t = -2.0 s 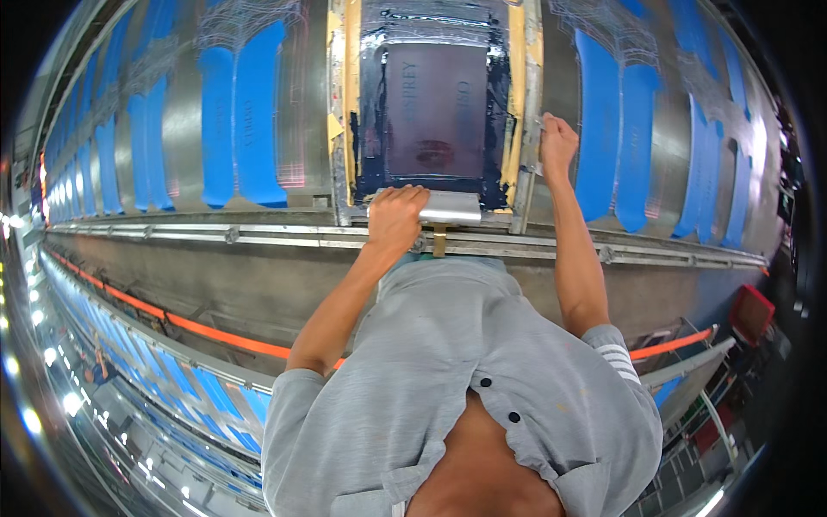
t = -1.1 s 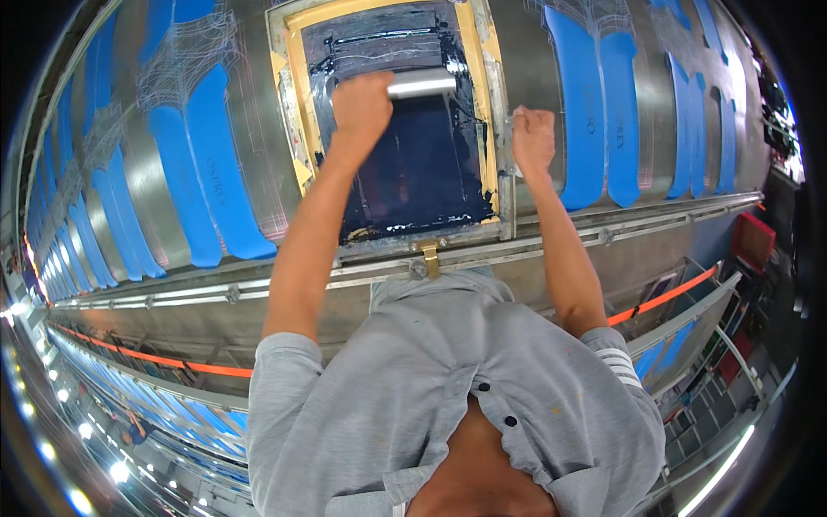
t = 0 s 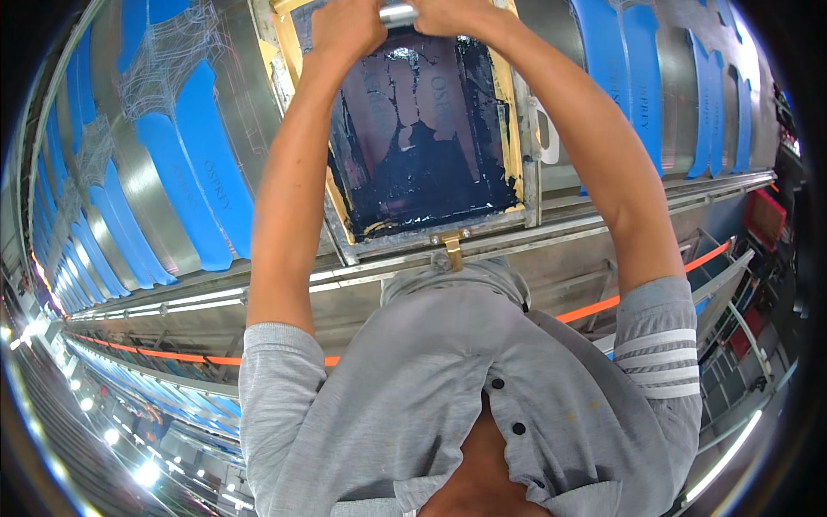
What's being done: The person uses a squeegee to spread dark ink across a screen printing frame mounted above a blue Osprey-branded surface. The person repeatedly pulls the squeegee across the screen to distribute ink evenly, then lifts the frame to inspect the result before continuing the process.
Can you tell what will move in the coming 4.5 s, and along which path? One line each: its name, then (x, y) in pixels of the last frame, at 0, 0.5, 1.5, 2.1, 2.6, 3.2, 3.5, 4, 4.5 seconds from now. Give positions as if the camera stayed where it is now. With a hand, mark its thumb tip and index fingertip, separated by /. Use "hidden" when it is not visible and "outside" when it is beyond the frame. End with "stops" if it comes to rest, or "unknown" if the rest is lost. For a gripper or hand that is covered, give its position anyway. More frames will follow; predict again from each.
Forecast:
metal-handled squeegee: (394, 14) (432, 209) (277, 244) (284, 250) (242, 123) (266, 202) (262, 190) (258, 165) (285, 230)
yellow-taped screen printing frame: (411, 110) (411, 110) (248, 157) (254, 154) (262, 151) stops
left hand: (368, 25)/(381, 11) (418, 217)/(429, 196) (265, 254)/(271, 234) (271, 257)/(275, 241) (230, 132)/(235, 117) (255, 209)/(263, 192) (249, 192)/(259, 182) (246, 170)/(254, 157) (272, 237)/(278, 222)
right hand: (423, 21)/(423, 18) (456, 216)/(451, 198) (347, 120)/(350, 120) (339, 123)/(345, 123) (332, 122)/(344, 117) (287, 201)/(282, 195) (283, 184)/(284, 179) (278, 160)/(273, 156) (328, 141)/(346, 123)

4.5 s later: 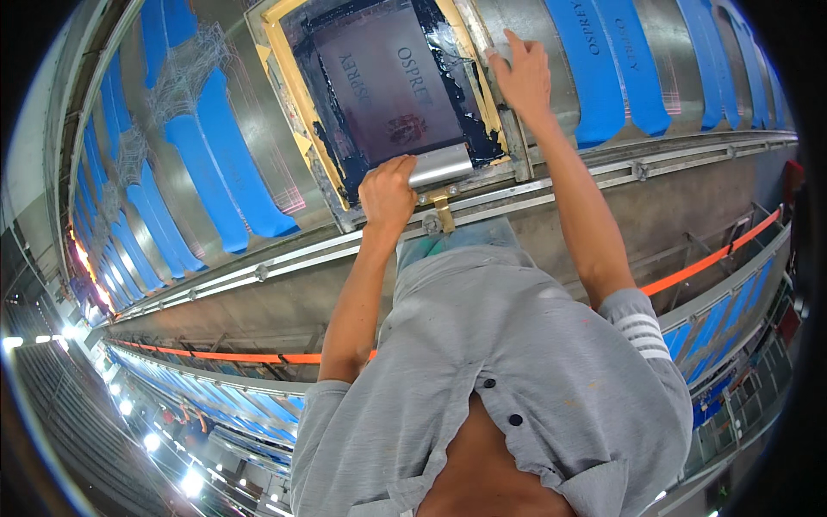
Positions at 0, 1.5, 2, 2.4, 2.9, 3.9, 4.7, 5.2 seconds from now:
metal-handled squeegee: (421, 171) (264, 198) (211, 89) (267, 220) (221, 97) (278, 228) (199, 281) (187, 243)
yellow-taped screen printing frame: (385, 84) (249, 145) (237, 161) (237, 161) (237, 161) (241, 158) (171, 218) (181, 205)
left hand: (401, 181)/(412, 160) (257, 212)/(253, 190) (207, 105)/(215, 91) (258, 224)/(263, 208) (209, 111)/(217, 100) (274, 235)/(272, 219) (196, 284)/(195, 273) (187, 248)/(182, 237)
right hand: (484, 59)/(498, 44) (325, 112)/(335, 118) (219, 97)/(218, 77) (285, 214)/(280, 208) (237, 94)/(237, 89) (328, 97)/(343, 95) (211, 184)/(220, 182) (210, 176)/(221, 171)

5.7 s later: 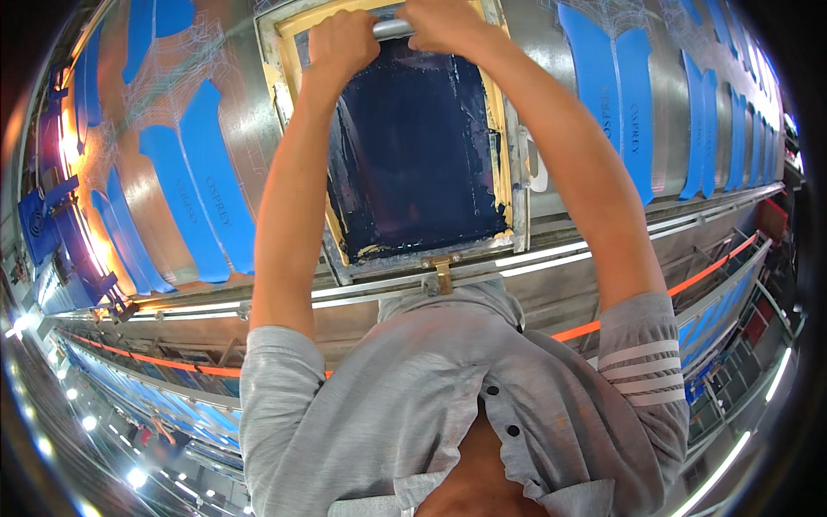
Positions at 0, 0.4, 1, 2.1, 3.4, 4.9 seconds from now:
metal-handled squeegee: (388, 28) (425, 232) (395, 69) (469, 200) (425, 229) (276, 153)
yellow-taped screen printing frame: (403, 136) (403, 136) (403, 136) (403, 136) (400, 131) (291, 156)
left hand: (363, 39)/(371, 29) (408, 235)/(421, 215) (370, 80)/(379, 68) (180, 310)/(183, 310) (410, 239)/(416, 224) (267, 161)/(270, 151)
right hand: (411, 47)/(412, 30) (450, 226)/(445, 221) (425, 73)/(423, 66) (486, 207)/(471, 188) (533, 109)/(528, 105) (394, 133)/(399, 129)

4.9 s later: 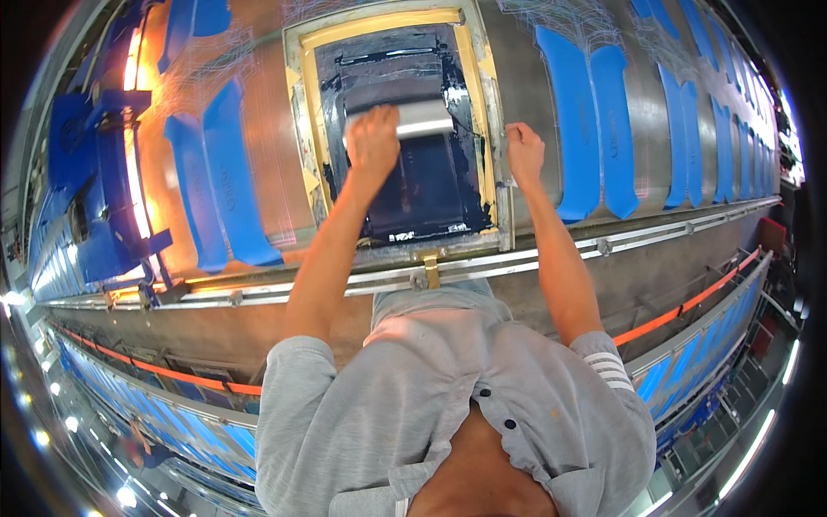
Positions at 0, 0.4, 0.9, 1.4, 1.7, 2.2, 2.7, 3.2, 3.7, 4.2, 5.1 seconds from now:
metal-handled squeegee: (399, 123) (398, 50) (418, 224) (402, 84) (417, 223) (416, 222) (301, 242) (259, 258) (247, 177) (242, 118) (241, 124)
yellow-taped screen printing frame: (398, 136) (407, 138) (407, 138) (407, 138) (407, 138) (407, 142) (278, 166) (239, 176) (245, 161) (242, 173) (242, 173)
left hand: (388, 129)/(393, 119) (375, 58)/(383, 51) (401, 227)/(415, 212) (384, 90)/(395, 80) (403, 226)/(415, 206) (398, 227)/(406, 207) (284, 249)/(296, 231) (242, 267)/(249, 250) (238, 191)/(241, 171) (229, 127)/(240, 116) (226, 135)/(238, 123)
right hand: (510, 127)/(509, 125) (421, 57)/(418, 47) (441, 220)/(438, 215) (425, 88)/(424, 82) (436, 221)/(436, 211) (508, 123)/(512, 123) (386, 141)/(386, 140) (323, 152)/(328, 155) (328, 155)/(338, 157) (260, 120)/(259, 115) (259, 125)/(258, 120)

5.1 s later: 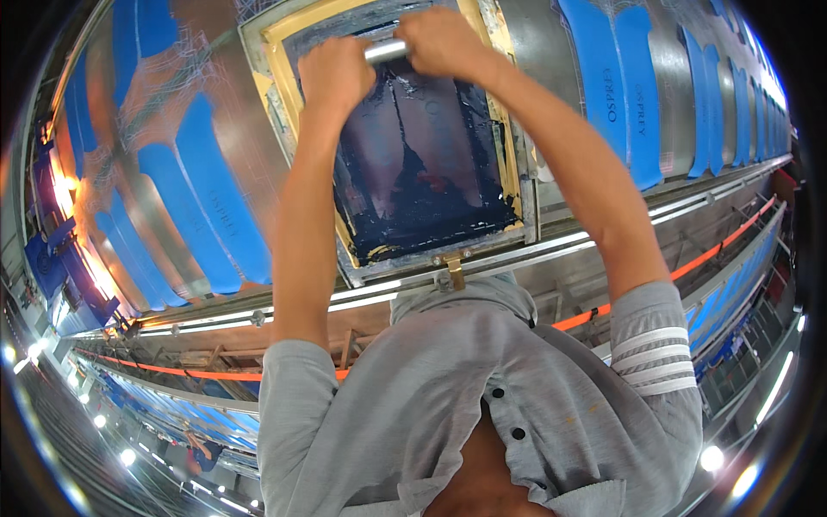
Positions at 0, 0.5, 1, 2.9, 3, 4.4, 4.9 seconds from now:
metal-handled squeegee: (381, 52) (432, 230) (402, 244) (273, 275) stops
yellow-taped screen printing frame: (403, 132) (403, 132) (363, 134) (280, 145) stops
left hand: (357, 67)/(371, 50) (409, 242)/(421, 223) (375, 251)/(384, 234) (274, 277)/(266, 259) (274, 277)/(267, 259) (279, 274)/(265, 264) (275, 284)/(264, 267)
right hand: (418, 55)/(410, 49) (478, 188)/(491, 153) (513, 100)/(510, 103) (322, 180)/(332, 163) (323, 180)/(332, 163) (323, 186)/(332, 166) (324, 185)/(334, 158)

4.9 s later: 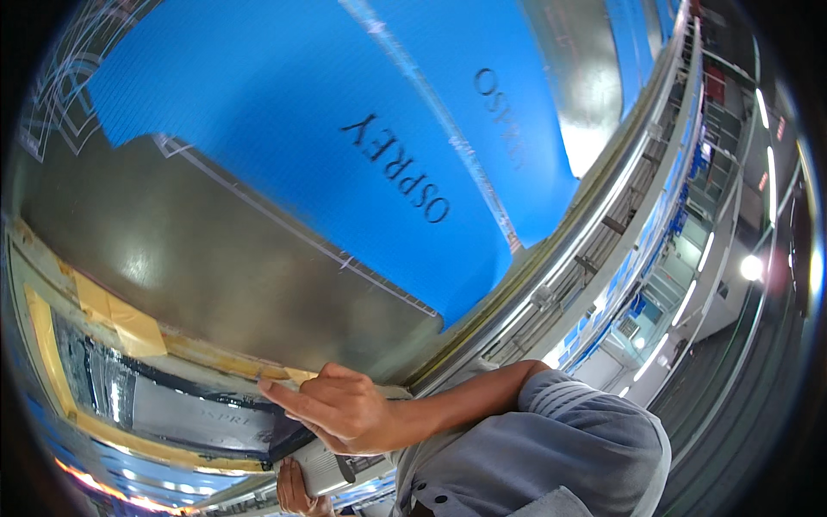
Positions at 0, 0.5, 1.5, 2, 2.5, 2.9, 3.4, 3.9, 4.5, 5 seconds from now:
metal-handled squeegee: (317, 470) (303, 478) (302, 490) (303, 491) (296, 486) (292, 490) (300, 495) stops
left hand: (324, 474)/(297, 465) (316, 474)/(294, 467) (304, 479)/(279, 469) (304, 481)/(280, 473) (299, 478)/(275, 469) (295, 479)/(272, 471) (300, 480)/(276, 472) stops
right hand: (291, 410)/(269, 379) (287, 423)/(255, 395) (285, 437)/(257, 405) (286, 437)/(260, 405) (286, 432)/(260, 402) (282, 439)/(254, 411) (282, 443)/(256, 417) (286, 444)/(259, 417) stops

